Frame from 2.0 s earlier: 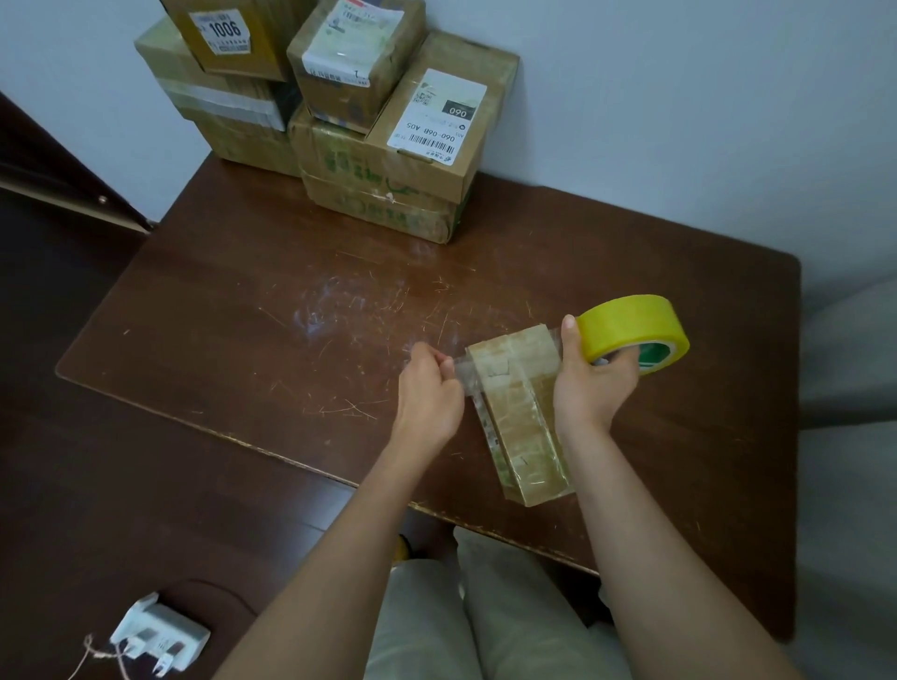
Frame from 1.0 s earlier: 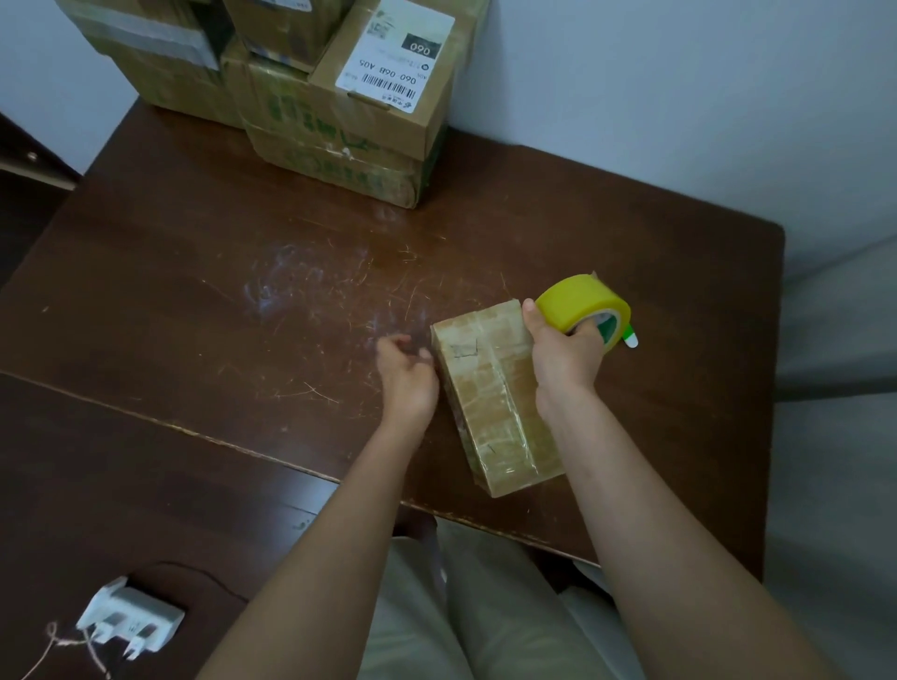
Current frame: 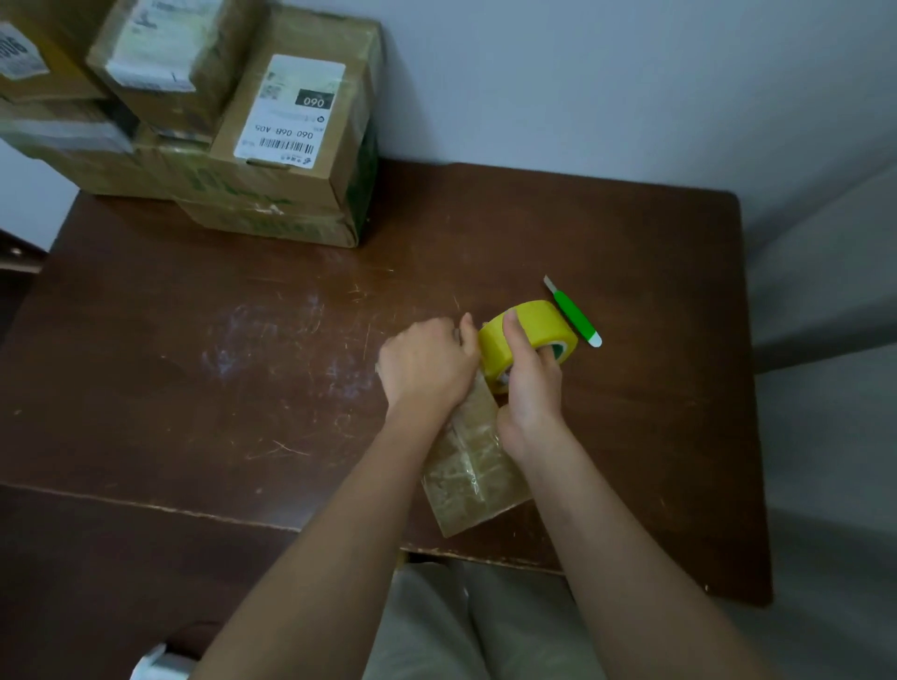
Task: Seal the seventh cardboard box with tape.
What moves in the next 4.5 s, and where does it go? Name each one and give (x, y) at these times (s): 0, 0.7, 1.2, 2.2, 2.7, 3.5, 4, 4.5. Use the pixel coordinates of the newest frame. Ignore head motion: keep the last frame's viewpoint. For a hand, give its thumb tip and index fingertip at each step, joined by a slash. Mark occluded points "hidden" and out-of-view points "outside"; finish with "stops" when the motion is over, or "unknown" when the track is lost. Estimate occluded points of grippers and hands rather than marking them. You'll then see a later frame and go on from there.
small cardboard box with shipping label: (468, 446) (413, 452) (378, 466) (390, 455) (390, 460) (447, 422) (447, 415) (438, 426)
yellow roll of packing tape: (527, 341) (492, 350) (441, 360) (456, 354) (454, 355) (442, 305) (378, 327) (458, 294)
left hand: (469, 308)/(452, 344) (353, 353)/(385, 368) (316, 354)/(321, 395) (324, 344)/(330, 402) (381, 324)/(373, 354) (384, 321)/(406, 320) (373, 353)/(383, 357) (378, 350)/(398, 338)
right hand: (502, 311)/(499, 321) (447, 335)/(491, 300) (389, 353)/(404, 318) (425, 337)/(436, 319) (410, 347)/(419, 334) (390, 313)/(396, 276) (333, 348)/(324, 340) (417, 318)/(427, 287)

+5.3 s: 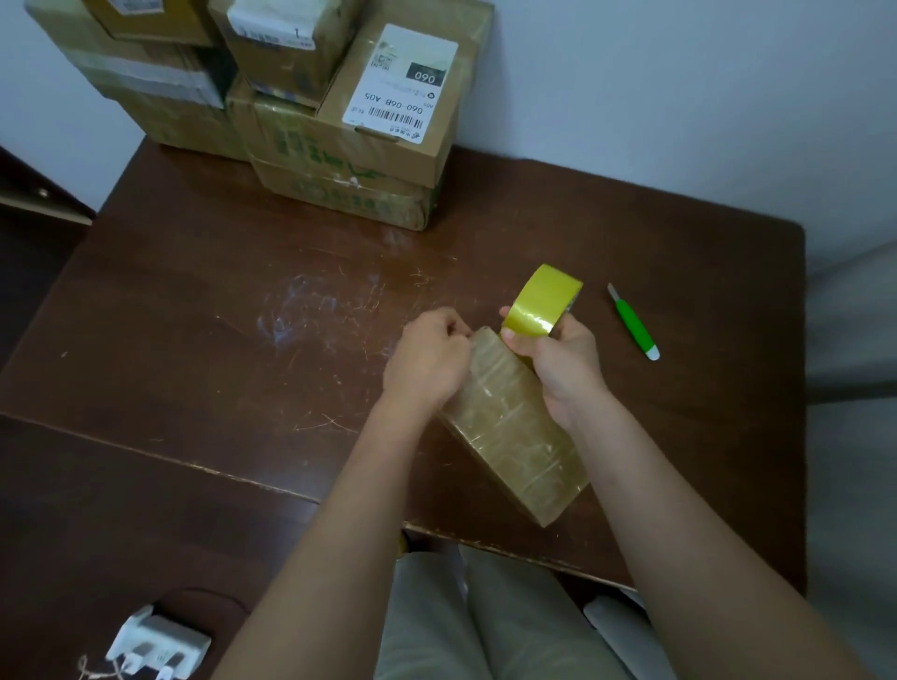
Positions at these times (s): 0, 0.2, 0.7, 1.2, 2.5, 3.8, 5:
small cardboard box with shipping label: (513, 423) (525, 430) (505, 448) (508, 426) (492, 422) (499, 434) (518, 426)
yellow roll of packing tape: (542, 303) (545, 305) (556, 341) (523, 321) (563, 305) (559, 327) (542, 301)
left hand: (455, 334)/(475, 336) (484, 320)/(474, 328) (490, 312)/(477, 342) (457, 338)/(475, 341) (439, 356)/(452, 350) (485, 304)/(472, 339) (446, 323)/(462, 365)
right hand: (498, 336)/(508, 308) (500, 338)/(510, 310) (551, 304)/(553, 285) (460, 327)/(501, 272) (499, 312)/(539, 270) (536, 302)/(534, 350) (510, 287)/(483, 292)

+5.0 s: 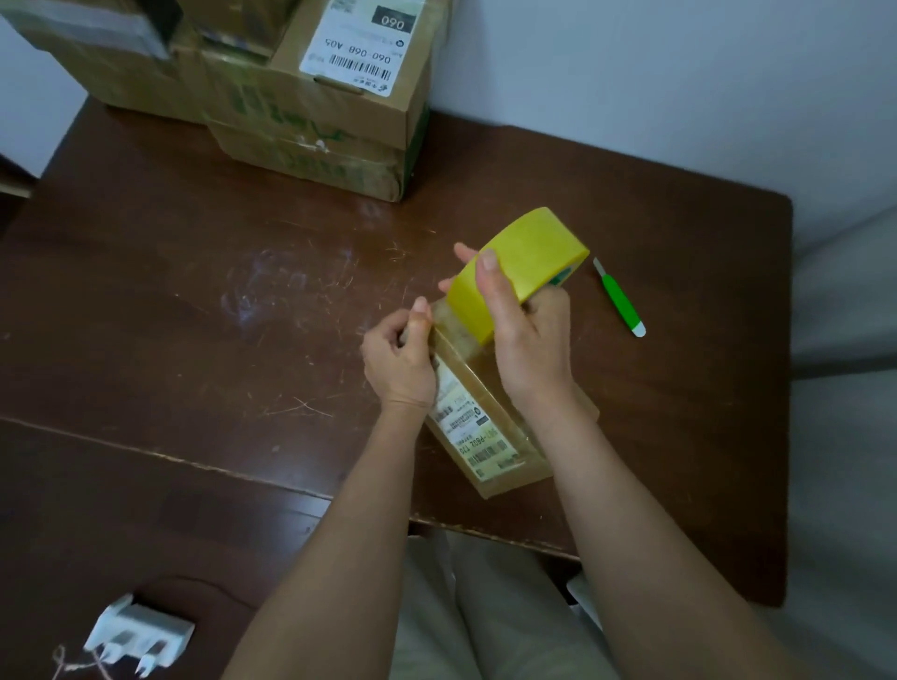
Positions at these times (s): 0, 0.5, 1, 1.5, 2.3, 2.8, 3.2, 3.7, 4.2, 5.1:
small cardboard box with shipping label: (493, 407) (467, 409) (465, 419) (471, 464) (520, 418) (502, 418) (523, 403) stops
yellow roll of packing tape: (517, 272) (533, 266) (491, 287) (546, 300) (556, 265) (559, 258) (560, 262) (558, 260) (558, 262) (573, 261)
green utility knife: (621, 299) (621, 299) (621, 299) (621, 299) (621, 299) (621, 299) (621, 299) (633, 317) (665, 330) (614, 334)
left hand: (416, 299)/(435, 344) (397, 305)/(412, 353) (422, 366)/(418, 323) (481, 340)/(465, 351) (504, 281)/(499, 308) (512, 282)/(500, 283) (540, 278)/(545, 280) (539, 268)/(546, 266) (541, 272)/(547, 270) (552, 268)/(553, 262)
right hand: (482, 257)/(453, 263) (477, 263)/(473, 252) (442, 299)/(441, 312) (531, 283)/(521, 303) (539, 261)/(532, 266) (537, 269)/(541, 263) (571, 256)/(562, 266) (628, 321)/(626, 319) (647, 328)/(651, 327) (589, 329)/(582, 312)

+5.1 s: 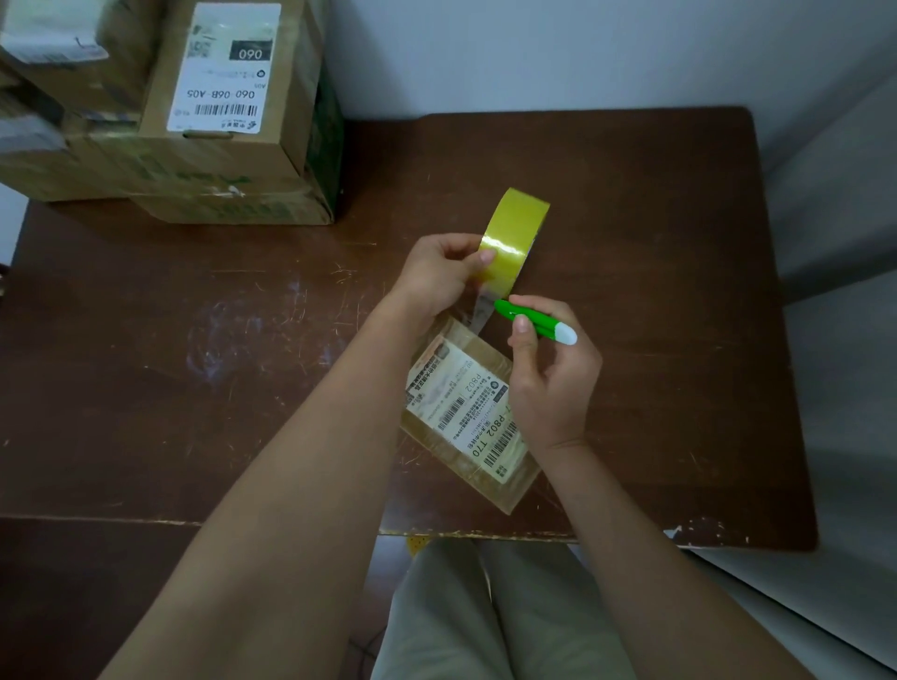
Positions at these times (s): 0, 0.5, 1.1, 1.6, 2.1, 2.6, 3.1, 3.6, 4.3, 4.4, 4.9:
small cardboard box with shipping label: (465, 407) (465, 407) (465, 407) (465, 407) (465, 407) (465, 407) (465, 407) (465, 407) (474, 406) (472, 401) (367, 388)
yellow roll of packing tape: (512, 241) (508, 239) (480, 180) (568, 222) (623, 272) (632, 262) (637, 287) (631, 299) (637, 318) stops
green utility knife: (533, 320) (565, 316) (578, 319) (585, 387) (635, 385) (635, 385) (635, 385) (635, 385) (635, 385) (635, 385) hidden
left hand: (490, 253)/(493, 246) (490, 254)/(493, 246) (469, 203)/(462, 193) (550, 263)/(546, 238) (599, 329)/(587, 282) (609, 334)/(584, 326) (595, 341)/(564, 336) (581, 346)/(562, 333) (438, 262)/(423, 313) (415, 270)/(419, 322) (298, 262)/(342, 305)
right hand: (525, 314)/(516, 297) (560, 308)/(549, 303) (567, 306)/(569, 317) (569, 369)/(585, 370) (609, 263)/(605, 258) (621, 311)/(631, 279) (622, 349)/(630, 315) (625, 357)/(647, 329) (609, 395)/(602, 406) (584, 397)/(571, 402) (502, 371)/(507, 366)

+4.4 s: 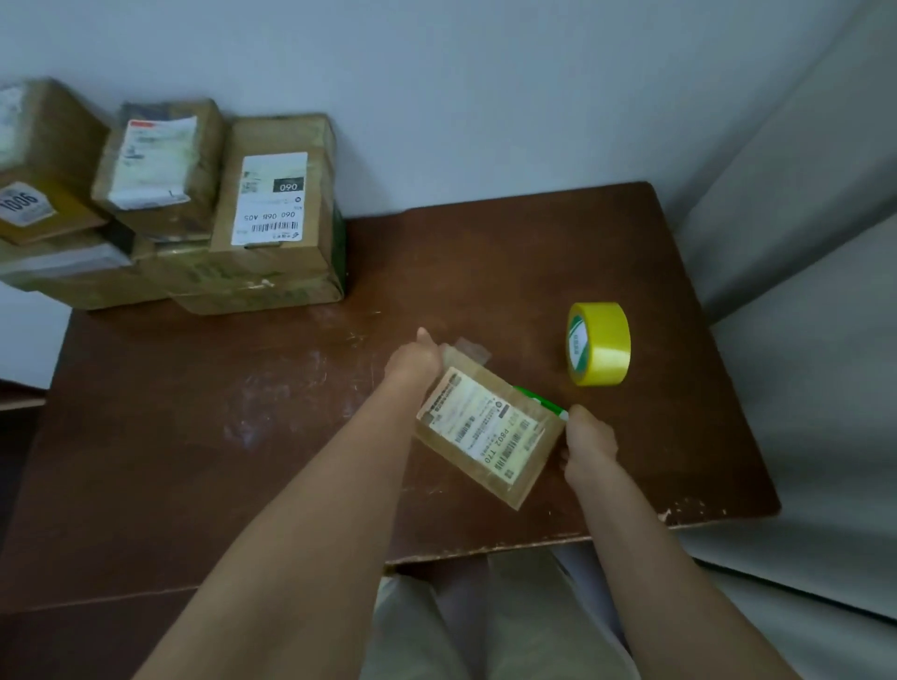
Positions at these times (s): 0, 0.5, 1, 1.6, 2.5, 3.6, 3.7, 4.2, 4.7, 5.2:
small cardboard box with shipping label: (479, 423) (411, 413) (430, 425) (447, 442) (462, 427) (465, 423) (463, 425) (462, 421) (450, 419) (430, 416)
left hand: (420, 327)/(426, 369) (332, 330)/(364, 361) (347, 374)/(376, 393) (348, 394)/(397, 416) (448, 389)/(415, 375) (438, 358)/(426, 376) (434, 352)/(428, 386) (436, 371)/(408, 375) (411, 384)/(395, 402) (360, 373)/(335, 361)
right hand: (568, 413)/(559, 421) (500, 394)/(503, 391) (499, 373)/(490, 361) (497, 383)/(488, 374) (481, 380)/(473, 364) (477, 379)/(472, 365) (477, 378)/(472, 365) (477, 382)/(472, 367) (482, 390)/(469, 381) (474, 351)/(488, 325)

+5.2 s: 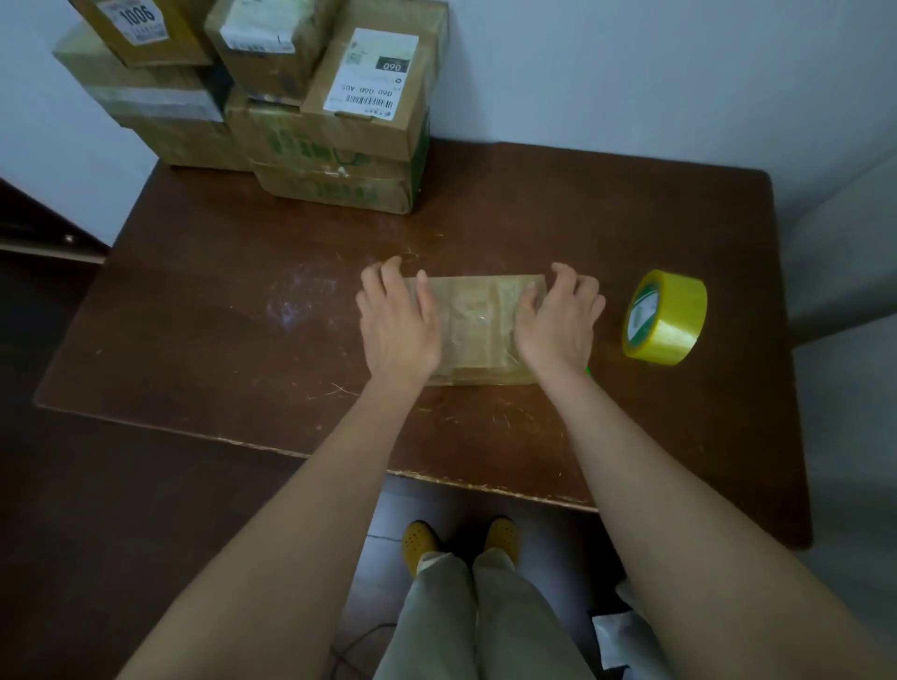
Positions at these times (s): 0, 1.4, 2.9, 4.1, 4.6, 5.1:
small cardboard box with shipping label: (478, 328) (472, 315) (466, 367) (481, 315) (371, 80) outside
left hand: (417, 271)/(393, 257) (426, 248)/(417, 279) (410, 307)/(404, 323) (426, 317)/(454, 350) (273, 76)/(298, 97) outside
right hand: (534, 286)/(556, 266) (500, 262)/(529, 270) (510, 310)/(520, 313) (529, 316)/(540, 289) (439, 101)/(462, 96) outside

